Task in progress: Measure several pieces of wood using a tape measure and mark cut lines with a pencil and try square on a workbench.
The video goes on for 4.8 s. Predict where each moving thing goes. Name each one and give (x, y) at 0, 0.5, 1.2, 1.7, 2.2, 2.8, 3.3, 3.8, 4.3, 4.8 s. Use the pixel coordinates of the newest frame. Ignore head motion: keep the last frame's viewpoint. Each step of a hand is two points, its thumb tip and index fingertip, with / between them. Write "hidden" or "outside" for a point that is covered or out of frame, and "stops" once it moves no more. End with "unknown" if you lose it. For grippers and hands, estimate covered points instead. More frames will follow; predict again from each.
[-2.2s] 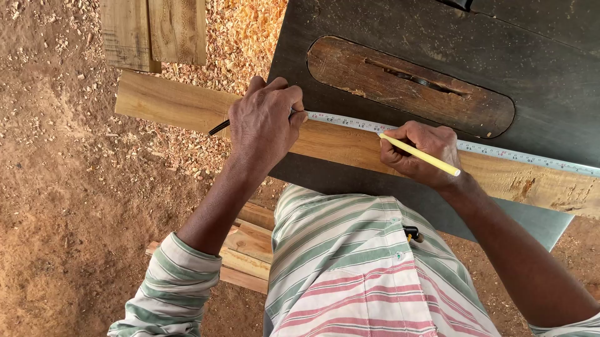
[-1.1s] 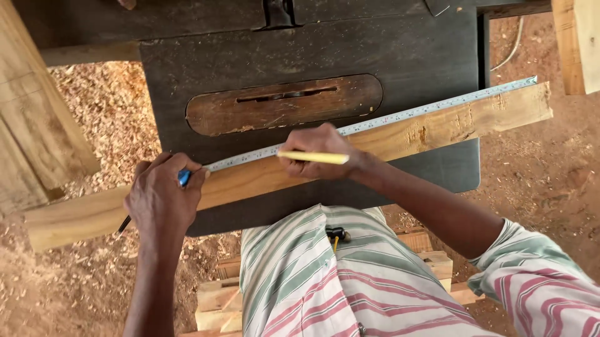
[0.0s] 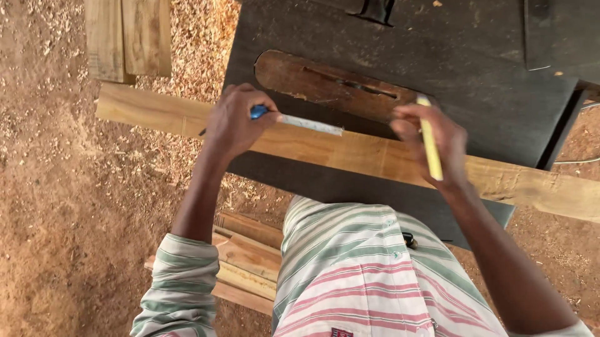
long wooden plank: (361, 154) (361, 154) (361, 154) (361, 154) (361, 154) (361, 154) (361, 154) (388, 146) (380, 137) (375, 132)
blue tape measure: (256, 111) (248, 113) (245, 110) (241, 110) (240, 109) (247, 101) (285, 25) stops
yellow pencil: (429, 139) (366, 130) (368, 127) (342, 140) (339, 137) (358, 130) (538, 9) (489, 71) (401, 168) (436, 141)
dark metal try square: (527, 30) (527, 30) hidden hidden hidden hidden (511, 21) (483, 72) (341, 131) (351, 135)
left hand: (280, 115)/(272, 111) (289, 118)/(279, 113) (288, 118)/(279, 114) (287, 117)/(279, 112) (287, 116)/(278, 111) (290, 113)/(281, 105) (307, 148)/(304, 80) (327, 156)/(323, 104) (348, 89)/(336, 83) (354, 131)/(358, 71)
right hand: (396, 127)/(400, 114) (333, 129)/(337, 117) (333, 127)/(337, 118) (313, 125)/(316, 120) (309, 126)/(316, 122) (325, 117)/(328, 108) (504, 16)/outside (477, 59)/(509, 40) (392, 142)/(399, 120) (424, 118)/(421, 111)

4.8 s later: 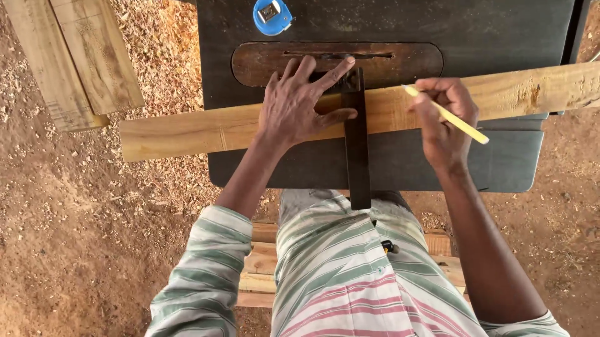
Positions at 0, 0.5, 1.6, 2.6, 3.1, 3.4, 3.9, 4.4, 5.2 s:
yellow pencil: (445, 113) (406, 106) (397, 162) (407, 116) (392, 119) (389, 117) (383, 119) (380, 165) (380, 123)
left hand: (356, 120)/(348, 56) (355, 121)/(350, 61) (350, 124)/(340, 63) (340, 80)/(342, 67) (341, 81)/(342, 70) (340, 83)/(342, 73) (340, 83)/(342, 72) (337, 85)/(342, 70) (333, 87)/(340, 71)
right hand: (429, 92)/(423, 85) (387, 98)/(383, 86) (373, 152)/(370, 140) (385, 105)/(382, 97) (370, 110)/(372, 99) (365, 110)/(368, 99) (363, 111)/(364, 97) (365, 154)/(362, 145) (360, 113)/(360, 100)

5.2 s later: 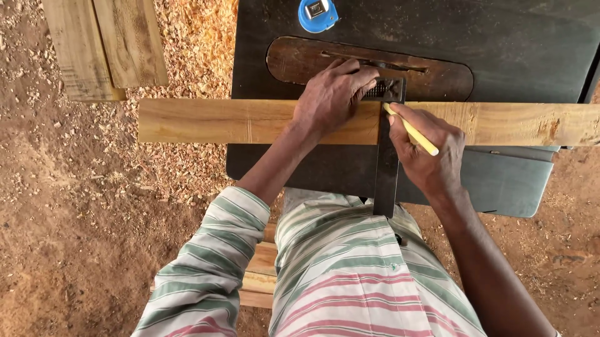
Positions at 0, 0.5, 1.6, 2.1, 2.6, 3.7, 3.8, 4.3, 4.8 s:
long wooden plank: (389, 123) (389, 123) (356, 125) (389, 124) (436, 124) (406, 121) stops
yellow pencil: (411, 129) (404, 175) (593, 123) outside outside (443, 128) (444, 129) (448, 138) (484, 110)
dark metal try square: (388, 137) (388, 134) (363, 134) (352, 113) (399, 153) (394, 150) stops
left hand: (363, 88)/(372, 74) (366, 86)/(370, 76) (321, 120)/(314, 123) (311, 95)/(299, 103) (397, 137)/(382, 88) (389, 135)/(382, 82) (388, 135)/(381, 83) (388, 136)/(381, 83) (387, 136)/(376, 86)
right hand: (392, 117)/(394, 104) (390, 162)/(387, 154) (552, 147)/(570, 112) unknown

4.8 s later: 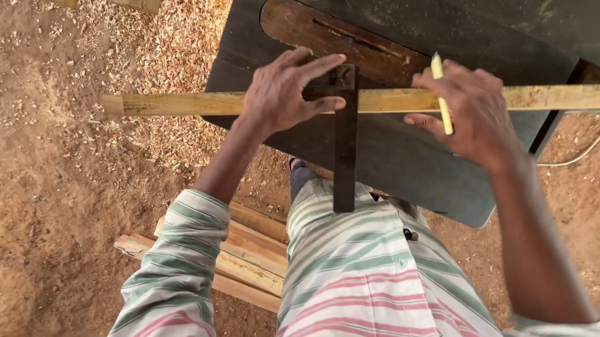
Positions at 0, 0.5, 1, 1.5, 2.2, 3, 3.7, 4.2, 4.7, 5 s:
long wooden plank: (367, 101) (373, 123) (374, 111) (370, 112) (370, 112) (358, 119) (383, 119) (383, 115) (338, 96) (321, 95)
yellow pencil: (442, 94) (435, 131) (454, 108) (416, 107) (408, 159) (533, 111) (564, 141) (522, 130) (465, 115) (419, 103)
dark metal try square: (346, 126) (336, 126) (341, 132) (344, 131) (346, 131) (430, 109) (460, 127) (283, 101) (307, 122) (308, 121)
left hand: (341, 110)/(337, 55) (331, 106)/(325, 67) (338, 124)/(322, 70) (338, 124)/(322, 70) (339, 123)/(321, 73) (452, 82)/(433, 50) (492, 104)/(489, 72) (271, 67)/(255, 42) (302, 96)/(298, 47) (296, 93)/(292, 48)
right hand: (413, 115)/(415, 85) (404, 148)/(419, 131) (427, 113)/(427, 101) (397, 99)/(394, 89) (395, 154)/(396, 159) (493, 128)/(509, 96) (541, 142)/(548, 117) (567, 142)/(559, 121) unknown

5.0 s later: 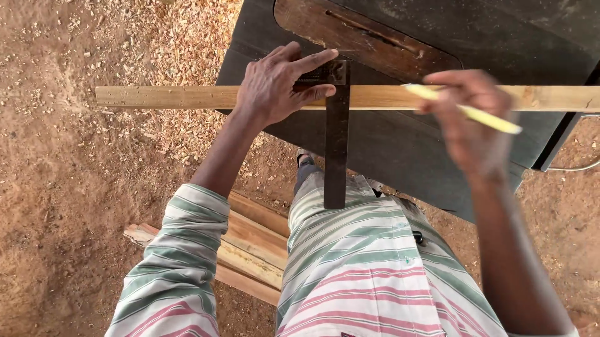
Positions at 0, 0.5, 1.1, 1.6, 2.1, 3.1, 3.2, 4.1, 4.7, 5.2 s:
long wooden plank: (358, 97) (355, 101) (375, 108) (410, 112) (397, 127) (351, 141) (348, 138) (301, 141) (301, 143) (329, 137)
yellow pencil: (463, 109) (381, 134) outside (582, 158) (537, 158) (565, 24) (563, 25) (420, 3) stops
dark metal try square: (337, 123) (340, 126) (329, 127) (390, 91) (454, 128) outside stops
left hand: (333, 95)/(331, 50) (334, 98)/(330, 52) (348, 102)/(348, 54) (450, 64)/(428, 34) (504, 113)/(524, 76) (194, 118)/(145, 141) (187, 115)/(145, 144) (195, 74)/(139, 83) (214, 88)/(155, 96) (229, 92)/(168, 108)
right hand: (444, 89)/(434, 83) (364, 125)/(361, 115) (599, 129)/outside (579, 161)/(599, 138) (547, 160)/(566, 147) (532, 30)/(560, 4) (532, 30)/(560, 4) (436, 84)/(434, 86) outside outside

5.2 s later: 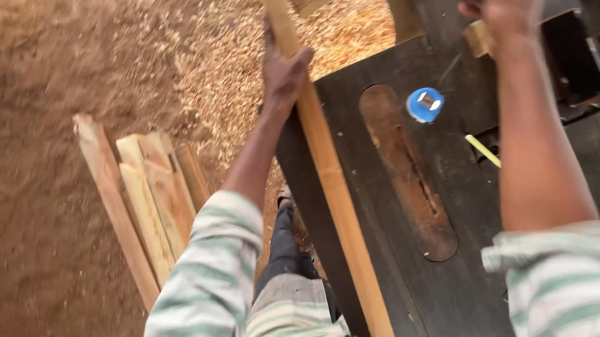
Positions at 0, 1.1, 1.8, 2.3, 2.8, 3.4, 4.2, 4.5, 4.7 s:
long wooden plank: (328, 168) (342, 198) (341, 194) (337, 191) (324, 177) (302, 154) (329, 144) (334, 124) (338, 104)
dark wooden marking gauge: (473, 8) (331, 196) (346, 243) (328, 178) outside (397, 270) (384, 293) (391, 303) (403, 330)
left hand: (309, 56)/(259, 11) (295, 50)/(290, 59) (300, 50)/(285, 51) (301, 56)/(286, 53) unknown
right hand: outside (305, 221)/(305, 190) (312, 254)/(322, 231) (300, 200)/(312, 183) outside/(395, 329) (391, 269)/(378, 250) (351, 310)/(363, 290) (358, 311)/(368, 296) (371, 336)/(378, 324)

